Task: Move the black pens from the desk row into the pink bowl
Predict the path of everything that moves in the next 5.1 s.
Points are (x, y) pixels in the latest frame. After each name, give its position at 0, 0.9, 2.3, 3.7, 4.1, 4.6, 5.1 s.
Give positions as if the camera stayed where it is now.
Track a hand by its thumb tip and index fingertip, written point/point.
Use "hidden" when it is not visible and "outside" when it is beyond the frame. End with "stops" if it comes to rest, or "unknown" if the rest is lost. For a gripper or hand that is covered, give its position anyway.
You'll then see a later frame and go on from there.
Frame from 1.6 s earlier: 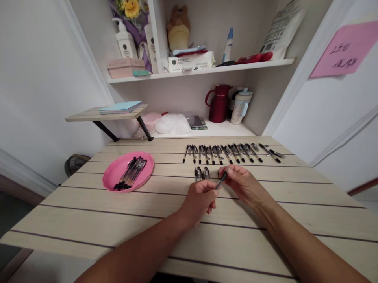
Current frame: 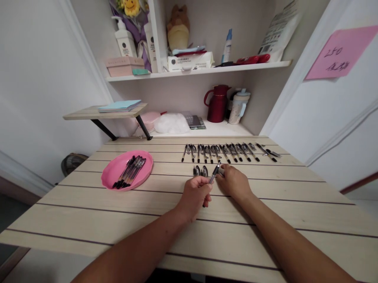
black gel pen: (213, 177) (218, 180) (172, 150) hidden hidden hidden hidden
black gel pen: (194, 173) (194, 173) (194, 173) (195, 172) (196, 180) (205, 189) (208, 184)
clear and black pen cap: (220, 171) (228, 163) (179, 141) hidden hidden hidden hidden
left hand: (212, 187)/(213, 184) (214, 190)/(216, 189) (168, 160)/(170, 155) (208, 188)/(204, 186) (199, 171)/(196, 178) (208, 186)/(206, 189) (208, 186)/(202, 189)
right hand: (220, 174)/(221, 172) (228, 165)/(228, 165) (223, 168)/(218, 173) (216, 176)/(213, 180) (210, 183)/(208, 185) (222, 169)/(220, 170) (226, 168)/(227, 163)

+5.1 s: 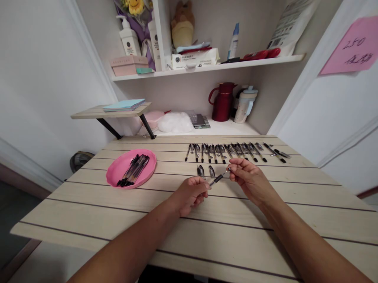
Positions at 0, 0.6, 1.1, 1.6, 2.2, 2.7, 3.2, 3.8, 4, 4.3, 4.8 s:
black gel pen: (211, 184) (212, 186) (212, 186) (213, 186) (213, 185) (213, 184) (211, 185) (196, 170) (197, 169) (206, 175) (206, 174)
clear and black pen cap: (201, 171) (201, 171) (201, 171) (201, 171) (201, 171) (201, 171) (201, 171) (201, 171) (207, 167) (221, 158) (210, 164)
left hand: (211, 187)/(206, 189) (212, 188)/(207, 191) (213, 188)/(208, 190) (213, 187)/(208, 190) (213, 186)/(209, 190) (212, 187)/(208, 190) (210, 188)/(208, 190) (198, 176)/(195, 176) (198, 176)/(194, 176) (205, 182)/(200, 181) (204, 182)/(201, 180)
right hand: (231, 168)/(231, 163) (227, 174)/(225, 163) (226, 174)/(224, 163) (228, 172)/(224, 174) (225, 175)/(223, 174) (226, 173)/(221, 171) (221, 175)/(224, 179) (209, 169)/(214, 168) (211, 171)/(213, 171) (228, 154)/(230, 158) (214, 162)/(217, 164)

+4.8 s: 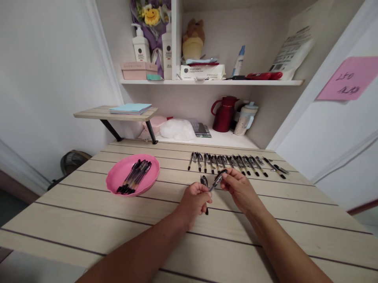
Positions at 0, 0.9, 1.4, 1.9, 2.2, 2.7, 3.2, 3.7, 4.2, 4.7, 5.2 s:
black gel pen: (213, 186) (202, 173) (145, 155) (140, 168) hidden hidden hidden hidden hidden hidden hidden
black gel pen: (206, 203) (206, 203) (206, 203) (206, 203) (206, 203) (202, 199) (206, 197) (214, 189) stops
clear and black pen cap: (220, 177) (208, 164) (149, 150) hidden hidden hidden hidden hidden hidden hidden hidden
left hand: (211, 195)/(207, 192) (200, 181)/(201, 177) (141, 162)/(145, 159) (140, 172)/(139, 172) (196, 189)/(191, 186) (204, 195)/(201, 184) (206, 192)/(207, 189) (209, 196)/(212, 196) (210, 195)/(212, 198) (211, 195)/(215, 195) (211, 196)/(215, 196)
right hand: (223, 174)/(225, 176) (221, 172)/(214, 173) (215, 176)/(215, 184) (216, 178)/(216, 185) (213, 182)/(215, 186) (210, 193)/(209, 194) (223, 174)/(221, 175) (225, 173)/(222, 178) (222, 178)/(219, 179) (226, 176)/(217, 176) (222, 181)/(219, 177)

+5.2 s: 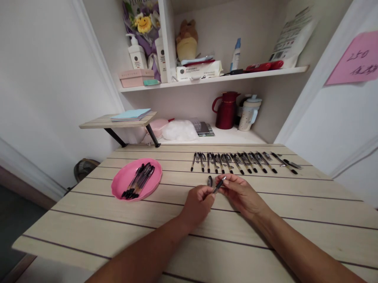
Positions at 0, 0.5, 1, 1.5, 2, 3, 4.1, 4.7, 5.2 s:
black gel pen: (216, 189) (215, 191) (215, 192) (213, 191) (199, 179) (207, 179) (203, 183) (164, 156) (130, 175)
clear and black pen cap: (210, 181) (210, 181) (210, 181) (210, 181) (210, 181) (217, 165) (209, 173) (170, 144) hidden
left hand: (214, 197)/(218, 197) (214, 198)/(218, 197) (216, 199)/(216, 197) (215, 199)/(215, 197) (201, 182)/(200, 185) (206, 188)/(205, 191) (204, 189)/(204, 189) (167, 161)/(165, 158) (132, 178)/(131, 182)
right hand: (224, 181)/(221, 178) (225, 180)/(225, 180) (225, 180)/(224, 181) (222, 180)/(222, 180) (213, 178)/(215, 178) (220, 164)/(220, 160) (206, 176)/(206, 175) (205, 184)/(205, 188) (204, 186)/(203, 189)

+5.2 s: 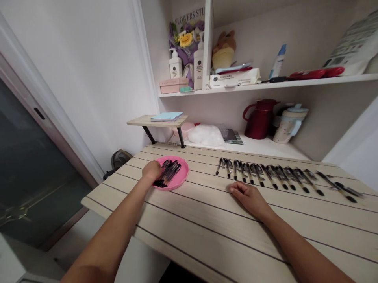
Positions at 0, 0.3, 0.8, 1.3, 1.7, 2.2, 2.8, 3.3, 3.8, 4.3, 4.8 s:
black gel pen: (219, 167) (219, 167) (220, 162) (215, 169) (210, 175) (212, 174) (221, 176) stops
left hand: (163, 170)/(162, 173) (171, 166)/(171, 167) (220, 166)/(218, 164) unknown
right hand: (231, 190)/(230, 193) (231, 190)/(230, 192) (232, 189)/(231, 192) (232, 189)/(231, 192) (229, 168)/(227, 169) (224, 168)/(224, 169) (238, 162)/(240, 162) (235, 163)/(236, 164) (232, 165)/(233, 165) (231, 166)/(231, 167) (230, 165)/(229, 168)

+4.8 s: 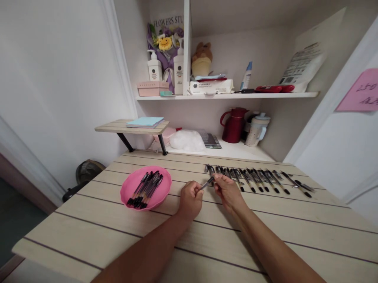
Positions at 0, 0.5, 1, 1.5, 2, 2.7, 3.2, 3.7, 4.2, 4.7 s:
black gel pen: (204, 186) (206, 186) (206, 186) (206, 187) (206, 188) (195, 190) (193, 189) (209, 190) (213, 193) (211, 193)
clear and black pen cap: hidden hidden hidden hidden hidden hidden hidden (228, 173) (225, 177) (219, 183)
left hand: (202, 192)/(202, 194) (205, 192)/(203, 192) (205, 193)/(203, 192) (206, 194)/(204, 193) (206, 195)/(204, 193) (198, 183)/(200, 184) (195, 181)/(198, 183) (210, 191)/(214, 192) (214, 195)/(218, 198) (211, 198)/(213, 203)
right hand: (214, 175)/(213, 177) (218, 175)/(214, 173) (218, 175)/(216, 174) (216, 176)/(216, 179) (216, 177)/(217, 179) (204, 164)/(205, 163) (199, 173)/(198, 169) (226, 175)/(230, 175) (223, 179)/(224, 178) (215, 187)/(214, 184)

